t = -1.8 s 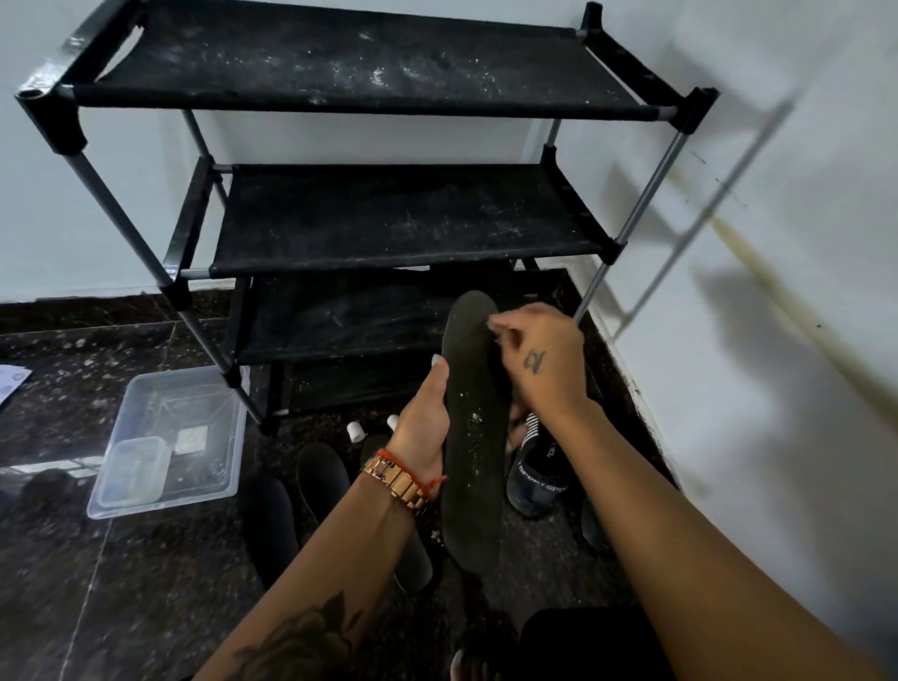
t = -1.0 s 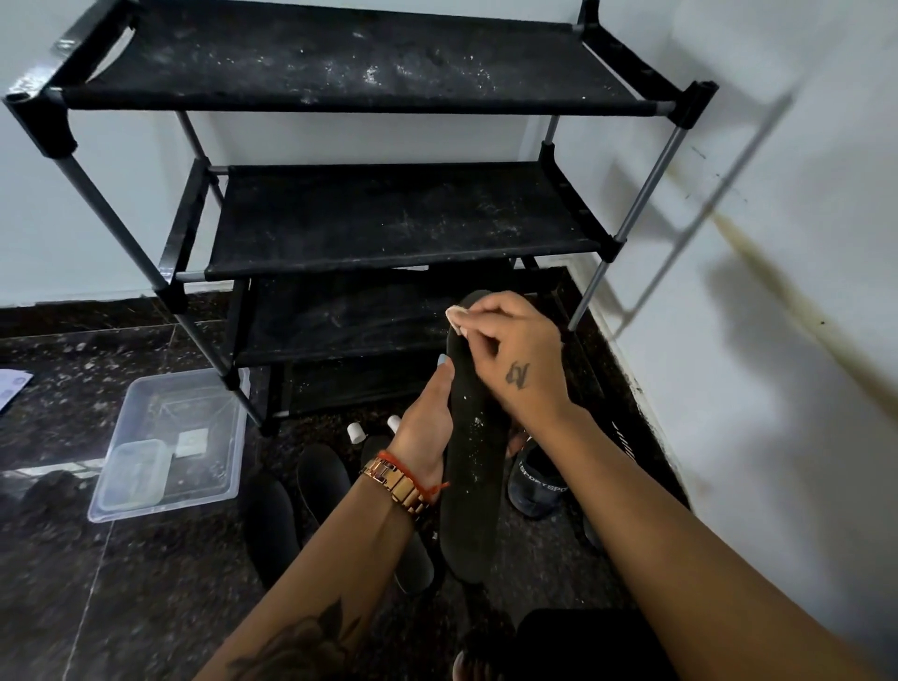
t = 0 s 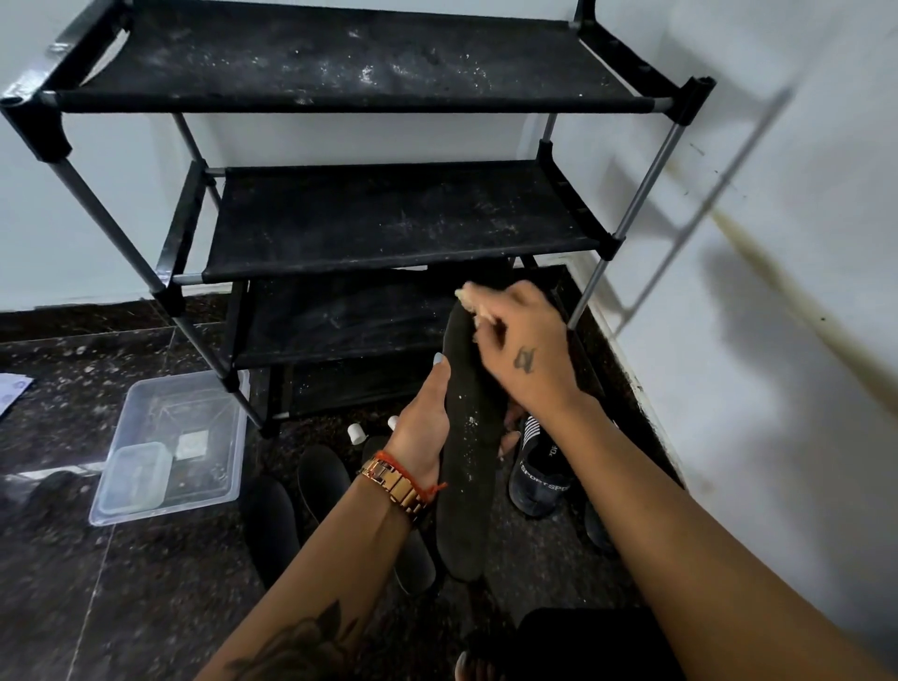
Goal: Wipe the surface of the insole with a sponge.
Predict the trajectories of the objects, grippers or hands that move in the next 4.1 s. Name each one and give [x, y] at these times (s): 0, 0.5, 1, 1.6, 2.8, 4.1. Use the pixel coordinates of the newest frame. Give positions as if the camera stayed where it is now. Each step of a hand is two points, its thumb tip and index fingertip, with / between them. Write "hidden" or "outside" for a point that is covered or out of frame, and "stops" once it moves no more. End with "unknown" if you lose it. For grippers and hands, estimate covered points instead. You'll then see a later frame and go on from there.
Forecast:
small beige sponge: [464, 299] [459, 307] [470, 308] [458, 308] [511, 332] [497, 308]
right hand: [485, 314]/[473, 277] [468, 315]/[465, 304] [483, 312]/[476, 279] [470, 316]/[460, 290] [518, 328]/[510, 328] [503, 315]/[502, 294]

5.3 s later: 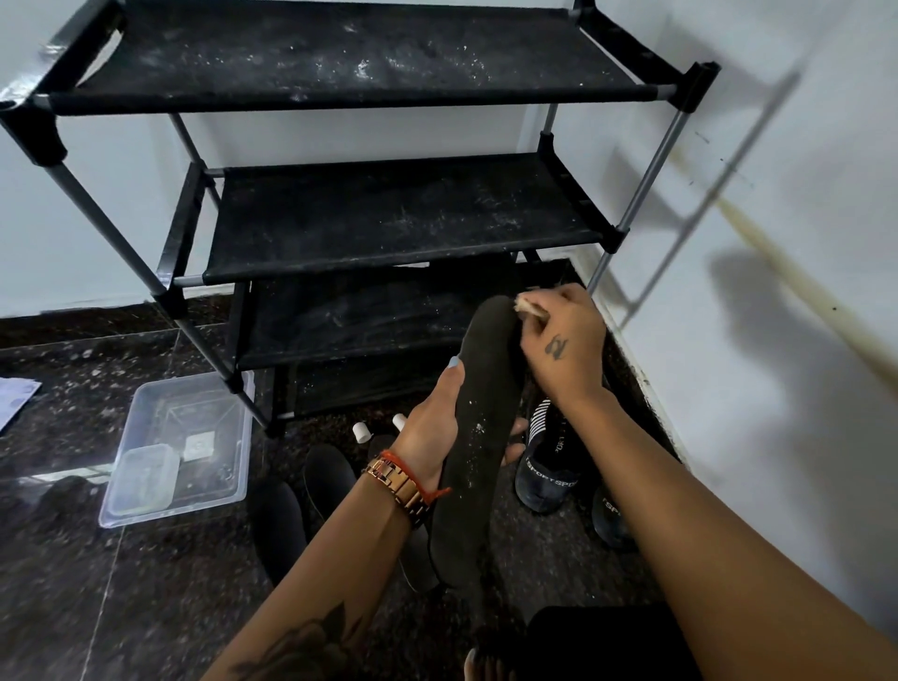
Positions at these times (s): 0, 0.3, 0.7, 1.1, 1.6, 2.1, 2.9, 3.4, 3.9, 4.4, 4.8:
dark grey insole: [480, 437] [473, 431] [475, 432] [474, 431] [466, 423] [465, 421] [458, 412] stops
small beige sponge: [528, 307] [491, 313] [514, 296] [530, 299] [532, 313] [526, 317] [447, 355] [510, 303] [517, 324] [496, 341] [460, 379]
left hand: [460, 359]/[508, 392] [451, 355]/[502, 381] [453, 354]/[504, 383] [452, 355]/[504, 388] [439, 350]/[497, 379] [437, 350]/[493, 378] [421, 347]/[484, 354] [435, 345]/[494, 373] [429, 347]/[489, 370] [428, 349]/[488, 368] [418, 347]/[482, 357]
right hand: [532, 310]/[521, 296] [494, 314]/[488, 302] [518, 303]/[512, 282] [533, 307]/[525, 285] [535, 315]/[527, 297] [526, 319]/[519, 303] [454, 347]/[439, 333] [524, 314]/[509, 279] [517, 323]/[508, 306] [497, 337]/[481, 330] [478, 375]/[451, 374]

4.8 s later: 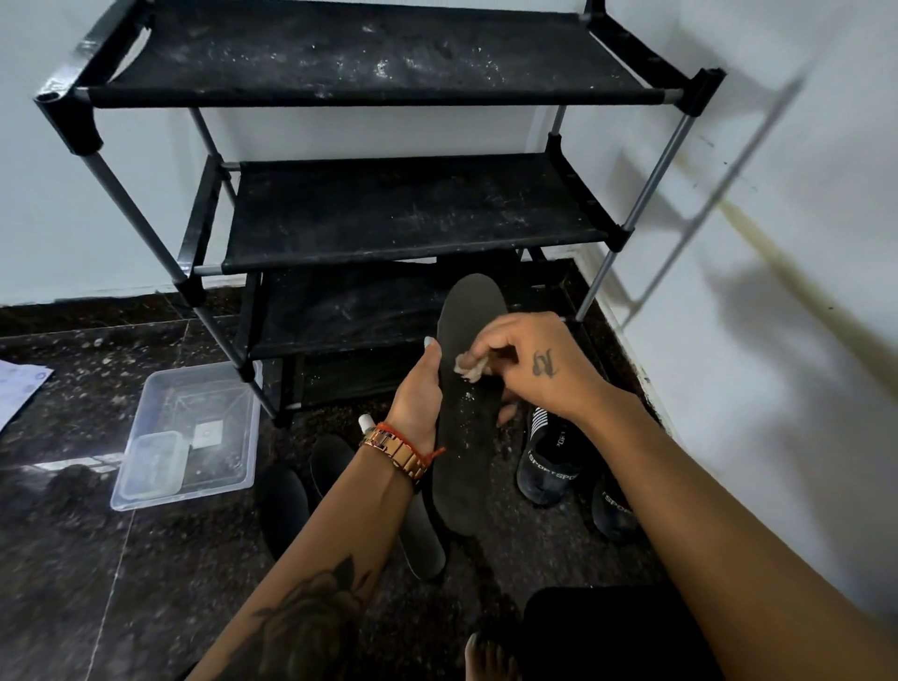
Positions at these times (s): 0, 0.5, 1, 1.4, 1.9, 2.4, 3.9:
small beige sponge: [470, 368] [463, 340] [502, 328] [498, 352] [488, 368] [504, 359] [449, 400]
left hand: [430, 336]/[491, 347] [439, 336]/[492, 353] [427, 334]/[473, 348] [424, 334]/[477, 351] [423, 329]/[460, 355] [420, 332]/[470, 356] [431, 345]/[472, 346]
right hand: [487, 364]/[462, 363] [470, 348]/[457, 327] [503, 331]/[489, 316] [508, 360]/[494, 348] [507, 377]/[487, 378] [509, 358]/[510, 360] [456, 403]/[438, 390]

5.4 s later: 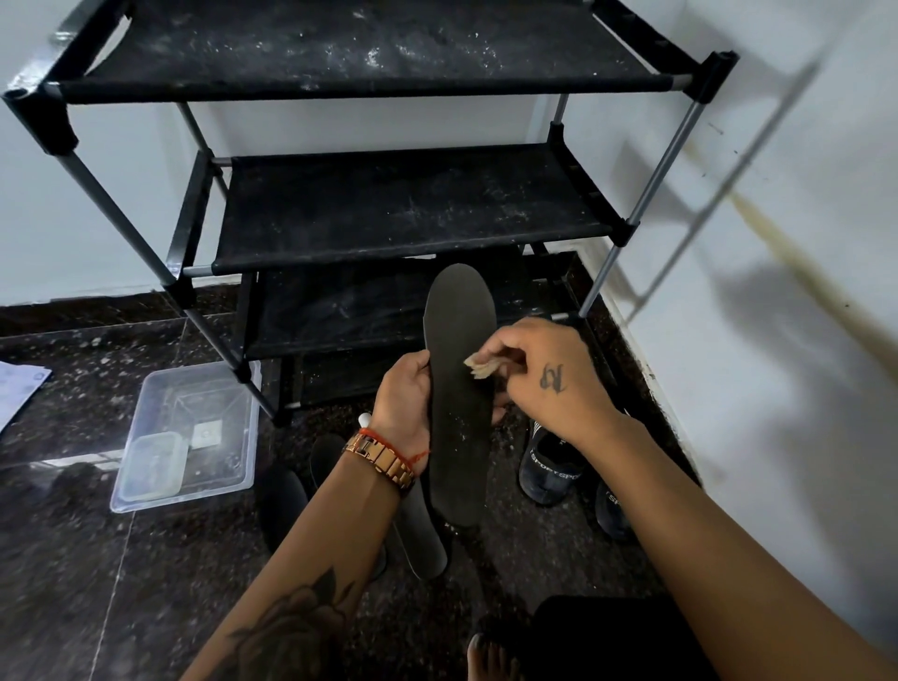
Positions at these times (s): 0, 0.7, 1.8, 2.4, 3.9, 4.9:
dark grey insole: [460, 392] [460, 375] [457, 377] [456, 364] [446, 357] [447, 354]
small beige sponge: [483, 366] [453, 388] [470, 389] [455, 390] [494, 384] [491, 397]
left hand: [436, 353]/[483, 362] [429, 343]/[492, 367] [436, 350]/[489, 355] [427, 337]/[487, 352] [416, 332]/[472, 346] [412, 330]/[474, 343]
right hand: [505, 373]/[475, 361] [468, 390]/[437, 381] [474, 385]/[459, 380] [468, 390]/[447, 380] [501, 378]/[481, 375] [499, 392]/[476, 389]

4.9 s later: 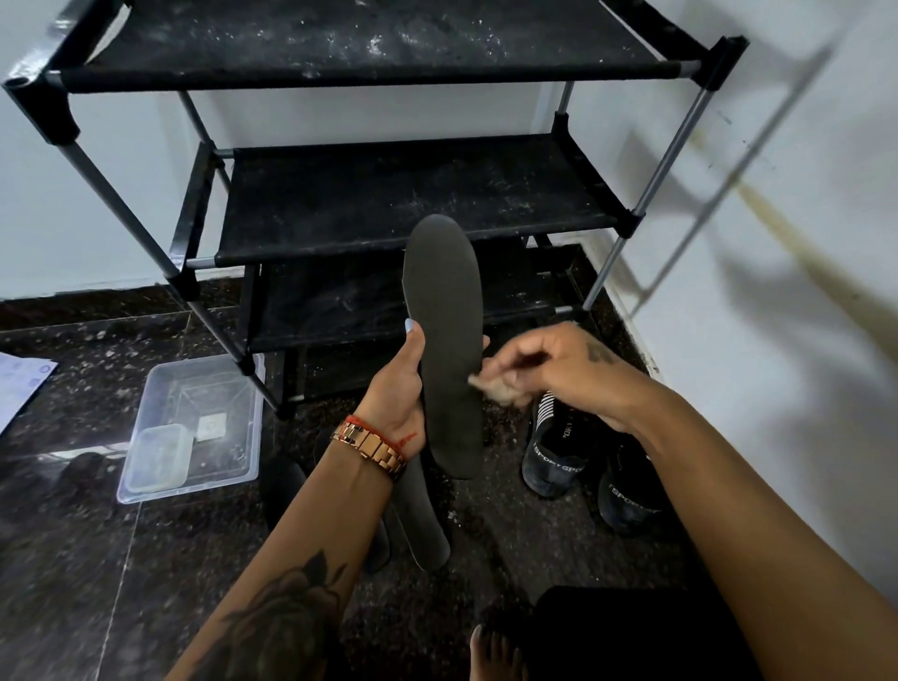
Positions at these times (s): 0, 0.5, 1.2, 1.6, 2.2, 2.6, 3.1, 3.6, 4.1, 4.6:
small beige sponge: [495, 389] [467, 401] [497, 427] [458, 398] [502, 381] [511, 368] [494, 372] [484, 431] [502, 406] [493, 411]
left hand: [416, 322]/[477, 335] [412, 321]/[475, 339] [416, 318]/[471, 330] [413, 321]/[473, 336] [420, 324]/[466, 334] [429, 331]/[462, 328] [434, 333]/[466, 332] [423, 333]/[452, 326] stops
right hand: [503, 384]/[480, 380] [460, 403]/[453, 393] [495, 422]/[485, 417] [461, 392]/[444, 381] [502, 366]/[497, 369] [513, 359]/[509, 360] [496, 365]/[490, 362] [485, 418]/[478, 416] [502, 390]/[498, 393] [489, 401]/[470, 394]

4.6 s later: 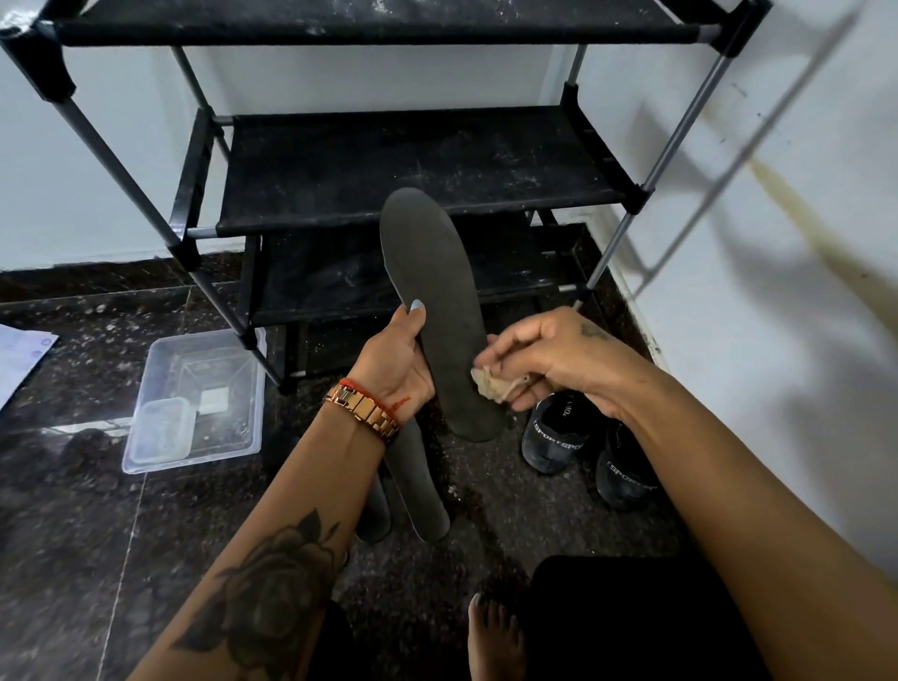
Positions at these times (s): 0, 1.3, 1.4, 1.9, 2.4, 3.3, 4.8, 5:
dark grey insole: [446, 315] [447, 315] [448, 315] [447, 315] [450, 316] [459, 382] [460, 452] [460, 452]
small beige sponge: [498, 383] [466, 364] [463, 396] [479, 434] [488, 435] [484, 376] [475, 417] [457, 387]
left hand: [427, 304]/[454, 295] [423, 305]/[451, 295] [424, 305]/[453, 297] [429, 308]/[453, 295] [431, 309]/[455, 295] [445, 377]/[452, 375] [454, 418]/[451, 421] [443, 381]/[447, 387]
right hand: [494, 373]/[476, 366] [465, 374]/[461, 353] [470, 404]/[459, 385] [486, 440]/[470, 419] [493, 438]/[480, 419] [479, 376]/[477, 370] [474, 419]/[471, 414] [451, 390]/[450, 383]

